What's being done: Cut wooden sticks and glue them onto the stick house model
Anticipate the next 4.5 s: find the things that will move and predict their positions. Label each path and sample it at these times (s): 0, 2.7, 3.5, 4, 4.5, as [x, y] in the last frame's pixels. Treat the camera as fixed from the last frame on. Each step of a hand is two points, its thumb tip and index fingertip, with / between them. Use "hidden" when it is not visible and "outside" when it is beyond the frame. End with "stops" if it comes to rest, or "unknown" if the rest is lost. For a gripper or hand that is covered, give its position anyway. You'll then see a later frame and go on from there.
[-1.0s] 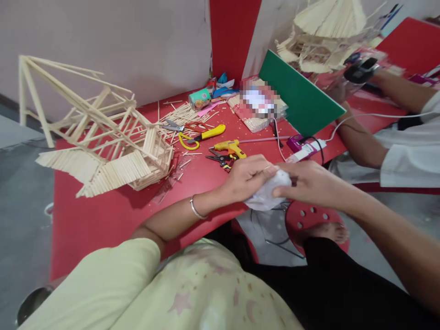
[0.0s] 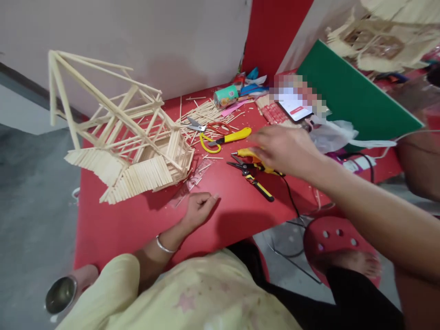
left hand: [218, 195]/[202, 209] [223, 191]/[210, 201] [221, 190]/[207, 199] stops

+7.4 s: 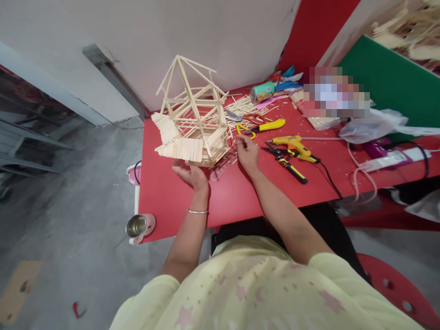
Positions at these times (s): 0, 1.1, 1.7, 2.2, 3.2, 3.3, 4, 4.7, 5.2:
thin wooden stick: hidden hidden [211, 158] [216, 165] [221, 158] [221, 157] [202, 161] [204, 160] [236, 157]
left hand: [188, 160]/[179, 159] [198, 163]/[195, 167] [216, 160]/[215, 170] [209, 164]/[218, 167] unknown

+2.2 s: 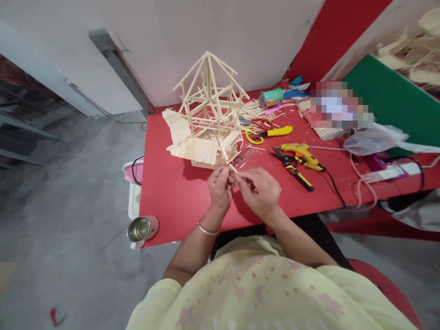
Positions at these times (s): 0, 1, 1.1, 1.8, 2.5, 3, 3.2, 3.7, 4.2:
red-handled scissors: [262, 124] [262, 124] [262, 124] [262, 124] [262, 124] [262, 124] [262, 124] [262, 124] [255, 114]
thin wooden stick: [233, 169] [234, 162] [235, 161] [219, 164] [220, 163] [248, 161] [246, 163] [241, 159] [244, 159]
right hand: [240, 178]/[237, 175] [254, 146]/[253, 145] [254, 150]/[253, 148] [247, 170]/[244, 170] [241, 180]/[237, 180] [242, 181]/[238, 183] [241, 188]/[239, 188] unknown

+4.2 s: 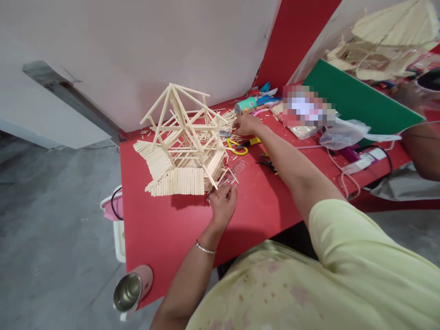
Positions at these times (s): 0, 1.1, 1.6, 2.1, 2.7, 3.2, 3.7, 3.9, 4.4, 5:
yellow-handled scissors: [235, 146] [239, 120] [231, 118] [254, 145] [221, 129] [221, 135] stops
red-handled scissors: [234, 127] hidden hidden hidden hidden [222, 125] stops
thin wooden stick: hidden hidden hidden hidden hidden hidden hidden [241, 152] [216, 211] [190, 204]
pile of loose wooden sticks: [226, 121] [226, 121] [226, 121] [235, 153] [239, 154] stops
left hand: [235, 187]/[234, 198] [234, 186]/[232, 198] [235, 185]/[231, 198] [230, 186]/[228, 174] [228, 186]/[231, 181] [229, 185]/[232, 181] [230, 187]/[233, 182] [234, 191]/[235, 188] [209, 221]/[213, 217] [186, 207]/[194, 203]
right hand: [235, 133]/[234, 128] [235, 116]/[237, 111] [218, 113]/[225, 108] [246, 142]/[246, 135] [214, 127]/[214, 121] [233, 137]/[231, 135] [230, 137]/[228, 137] [243, 154]/[234, 154] [217, 212]/[213, 199] [232, 192]/[227, 186]

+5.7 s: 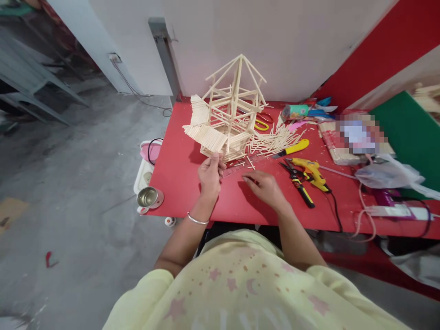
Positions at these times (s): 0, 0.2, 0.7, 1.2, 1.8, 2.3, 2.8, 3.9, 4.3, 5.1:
black and yellow snips: [298, 183] [298, 183] [298, 183] [298, 183] [298, 183] [298, 183] [298, 183] [279, 184] [277, 190] [260, 180]
thin wooden stick: [221, 151] [221, 151] [221, 153] [221, 153] [221, 152] [221, 152] [222, 150] [241, 173] [220, 162] [235, 184]
left hand: [217, 151]/[222, 157] [218, 149]/[223, 158] [216, 150]/[223, 156] [219, 153]/[222, 157] [221, 152]/[222, 160] [218, 152]/[222, 156] [220, 150]/[222, 155] [236, 181]/[236, 183] [218, 169]/[220, 171] [230, 178]/[229, 187]
right hand: [247, 178]/[242, 178] [244, 179]/[239, 179] [240, 181]/[236, 181] [239, 183]/[235, 182] [236, 184]/[233, 185] [235, 184]/[234, 186] [237, 184]/[235, 185] [279, 196]/[292, 182] [277, 198]/[281, 185] [242, 186]/[248, 180]

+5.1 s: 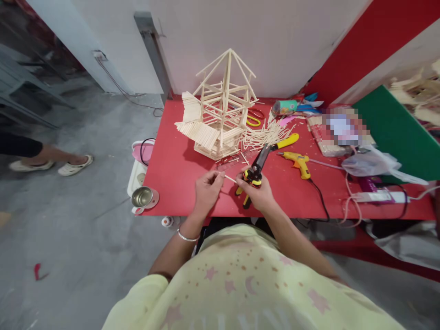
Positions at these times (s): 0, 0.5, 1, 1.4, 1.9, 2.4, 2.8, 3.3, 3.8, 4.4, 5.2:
black and yellow snips: [254, 174] [260, 173] [258, 177] [258, 176] [258, 176] [258, 176] [258, 176] [258, 176] [281, 175] [279, 198] [304, 177]
thin wooden stick: [230, 179] [211, 164] [214, 148] [222, 153] [220, 151] [213, 147] [213, 147] [211, 152] [254, 182] [268, 173] [274, 182]
left hand: [225, 173]/[224, 182] [219, 166]/[221, 169] [217, 151]/[217, 160] [218, 148]/[218, 153] [214, 150]/[215, 152] [210, 153]/[213, 152] [210, 153]/[212, 152] [209, 162]/[210, 162] [249, 187]/[250, 186] [265, 183]/[261, 178] [270, 190]/[265, 186]
right hand: [237, 180]/[242, 174] [249, 178]/[257, 169] [253, 181]/[262, 172] [253, 181]/[262, 172] [253, 181]/[262, 172] [253, 181]/[262, 172] [253, 181]/[262, 172] [253, 182]/[262, 173] [264, 178]/[269, 172] [274, 210]/[272, 192] [284, 179]/[287, 172]

